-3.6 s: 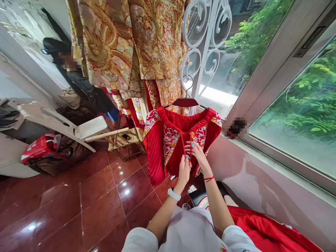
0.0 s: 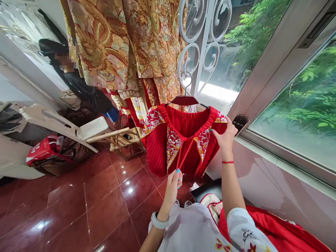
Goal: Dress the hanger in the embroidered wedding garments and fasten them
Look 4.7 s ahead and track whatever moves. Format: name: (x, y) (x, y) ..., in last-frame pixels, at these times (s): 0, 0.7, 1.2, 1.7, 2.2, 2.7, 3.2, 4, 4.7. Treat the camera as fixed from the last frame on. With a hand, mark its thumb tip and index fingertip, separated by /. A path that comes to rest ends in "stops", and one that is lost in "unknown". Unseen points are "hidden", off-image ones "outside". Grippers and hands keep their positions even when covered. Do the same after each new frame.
red pleated embroidered skirt: (184, 142) (183, 142) (183, 146) (182, 151) (183, 150) (185, 146) (187, 142) (183, 142) (184, 145)
left hand: (179, 171)/(179, 181) (184, 171)/(182, 182) (186, 180)/(185, 191) (185, 193)/(184, 209) (186, 200)/(181, 217) (187, 163)/(180, 149) (192, 133)/(189, 142) (188, 137)/(184, 148) (192, 135)/(184, 144)
right hand: (216, 129)/(224, 121) (224, 137)/(224, 125) (175, 150)/(178, 155) unknown

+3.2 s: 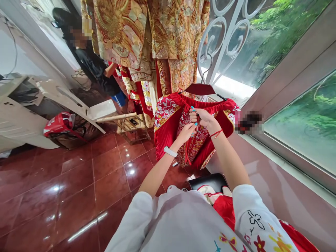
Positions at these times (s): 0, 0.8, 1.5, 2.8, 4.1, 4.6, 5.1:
left hand: (200, 123)/(196, 131) (197, 125)/(190, 136) (201, 124)/(191, 132) (173, 86)/(183, 85) (183, 117)/(180, 107) (189, 114)/(188, 115) (171, 107)/(171, 104)
right hand: (189, 111)/(194, 111) (196, 112)/(191, 118) (192, 119)/(187, 113) (200, 125)/(195, 125) (211, 116)/(207, 117) (215, 125)/(210, 126) (221, 111)/(218, 116)

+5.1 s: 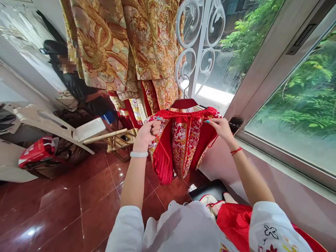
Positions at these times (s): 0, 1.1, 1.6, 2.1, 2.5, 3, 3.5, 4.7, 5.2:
left hand: (160, 122)/(159, 119) (183, 120)/(185, 120) (167, 118)/(169, 121) (167, 123)/(164, 128) (177, 134)/(174, 130) (182, 136)/(177, 133) (184, 138)/(184, 137) unknown
right hand: (206, 121)/(204, 125) (183, 119)/(183, 122) (199, 115)/(199, 120) (203, 124)/(203, 127) (189, 131)/(186, 130) (184, 122)/(183, 124) (182, 129)/(185, 134) (214, 110)/(219, 114) (207, 100)/(210, 105)

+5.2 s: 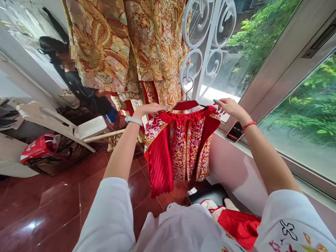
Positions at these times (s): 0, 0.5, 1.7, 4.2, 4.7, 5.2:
red pleated embroidered skirt: (182, 147) (176, 149) (189, 142) (180, 145) stops
red and gold embroidered jacket: (239, 226) (239, 226) (239, 226) hidden hidden (179, 210)
left hand: (166, 111)/(163, 114) (168, 118)/(168, 118) (167, 114)/(165, 119) (200, 219)/(209, 224) (192, 197)/(188, 177) (147, 190)/(149, 183)
right hand: (211, 103)/(214, 109) (204, 114)/(210, 112) (220, 113)/(218, 104) unknown

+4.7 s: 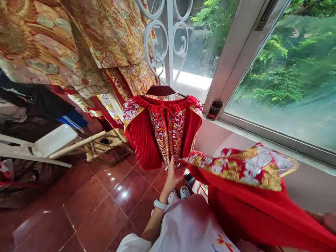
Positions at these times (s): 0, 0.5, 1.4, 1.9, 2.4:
red pleated embroidered skirt: (164, 131) (164, 131) (164, 131) (167, 132) (169, 141)
red and gold embroidered jacket: hidden (174, 186) hidden hidden (88, 128)
left hand: (185, 176)/(179, 161) (139, 182)/(141, 176) unknown

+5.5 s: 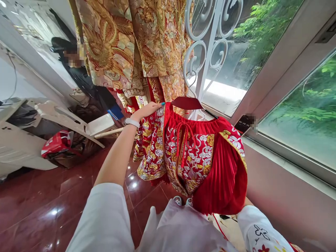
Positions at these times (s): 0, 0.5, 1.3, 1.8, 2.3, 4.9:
red pleated embroidered skirt: (200, 160) (199, 158) (197, 153) stops
red and gold embroidered jacket: (152, 143) (168, 136) (194, 124) (182, 135) (187, 135) (185, 129)

